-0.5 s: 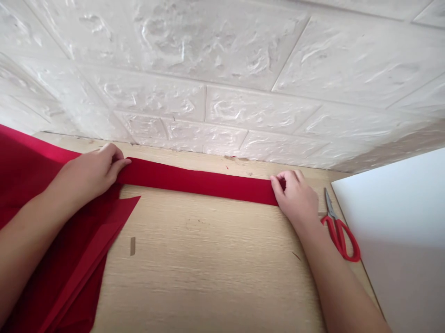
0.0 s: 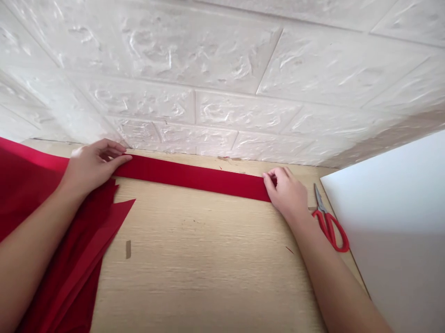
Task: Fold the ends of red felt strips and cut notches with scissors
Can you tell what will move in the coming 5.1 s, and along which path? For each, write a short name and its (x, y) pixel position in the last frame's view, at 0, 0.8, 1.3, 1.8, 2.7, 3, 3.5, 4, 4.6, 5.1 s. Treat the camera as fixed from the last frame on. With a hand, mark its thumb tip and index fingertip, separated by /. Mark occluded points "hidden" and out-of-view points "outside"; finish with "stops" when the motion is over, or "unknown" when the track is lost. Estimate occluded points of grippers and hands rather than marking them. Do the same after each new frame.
left hand: (132, 158)/(124, 153) (125, 160)/(120, 161) (126, 157)/(125, 157) (122, 155)/(122, 158) (123, 157)/(122, 158) (123, 156)/(122, 157) (120, 156)/(120, 158) (121, 155)/(120, 154) (120, 154)/(119, 156) (115, 157)/(120, 157)
right hand: (265, 175)/(267, 179) (266, 175)/(261, 174) (267, 176)/(262, 175) (269, 175)/(264, 173) (266, 174)/(262, 172) (266, 174)/(263, 172) (267, 175)/(263, 173) (266, 174)/(263, 173) (270, 171)/(268, 170) (79, 183)/(107, 157)

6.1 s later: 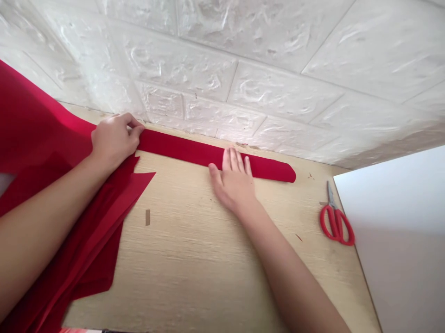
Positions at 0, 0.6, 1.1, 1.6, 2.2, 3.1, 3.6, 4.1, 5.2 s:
long red felt strip: (205, 154) (206, 154) (209, 155) (210, 156) (217, 158) (217, 156) (218, 155) (220, 155) (212, 150)
left hand: (142, 127)/(138, 129) (143, 127)/(138, 129) (143, 125)/(139, 126) (143, 120)/(134, 123) (235, 191)/(226, 161) (180, 143)/(152, 129) (185, 150)/(151, 129) (217, 153)/(198, 132) (282, 167)/(279, 163)
right hand: (209, 163)/(224, 149) (265, 175)/(276, 164) (264, 177)/(282, 168) (263, 179)/(283, 169) (263, 180)/(283, 168) (264, 179)/(282, 167) (265, 180)/(283, 167) (299, 175)/(298, 167) (292, 172)/(290, 172)

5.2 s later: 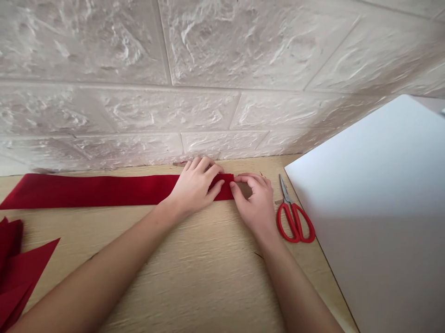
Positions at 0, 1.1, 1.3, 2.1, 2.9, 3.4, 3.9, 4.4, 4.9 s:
long red felt strip: (125, 190) (129, 193) (127, 192) (127, 193) (129, 195) (131, 196) stops
left hand: (220, 179)/(220, 174) (223, 174)/(225, 177) (222, 175)/(224, 177) (223, 176)/(223, 179) (221, 171)/(227, 175) (222, 183)/(225, 187) (225, 172)/(233, 168) (228, 170)/(233, 176) (232, 169)/(234, 173)

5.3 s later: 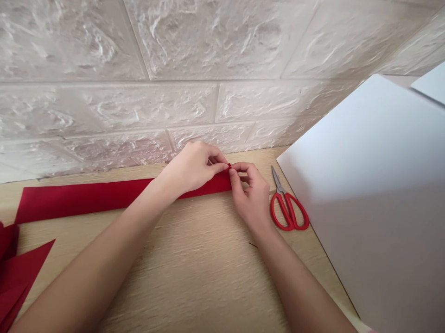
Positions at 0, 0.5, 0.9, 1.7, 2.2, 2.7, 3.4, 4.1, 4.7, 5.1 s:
right hand: (231, 170)/(228, 170) (230, 171)/(228, 171) (233, 170)/(231, 172) (233, 170)/(232, 172) (233, 171)/(232, 173) (232, 166)/(229, 171) (233, 166)/(235, 164) (232, 167)/(235, 169) stops

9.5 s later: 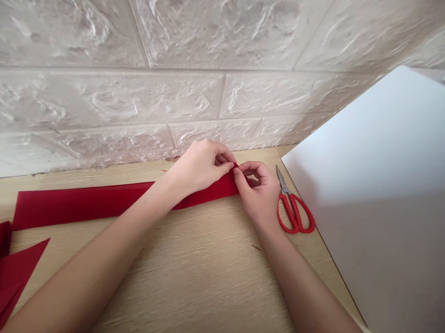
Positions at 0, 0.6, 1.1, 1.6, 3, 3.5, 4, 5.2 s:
long red felt strip: (129, 197) (125, 197) (124, 196) (124, 197) (125, 198) (124, 200) (122, 194) (108, 194)
left hand: (228, 165)/(236, 167) (230, 165)/(235, 169) (229, 166)/(236, 170) (229, 165)/(235, 169) (230, 166)/(236, 170) (230, 161)/(234, 168) (225, 152)/(228, 156) (223, 148)/(228, 156)
right hand: (235, 169)/(237, 170) (236, 169)/(236, 169) (236, 169)/(236, 169) (235, 169)/(235, 169) (235, 168)/(237, 170) (235, 168)/(243, 164) (239, 166)/(242, 169) (233, 168)/(235, 171)

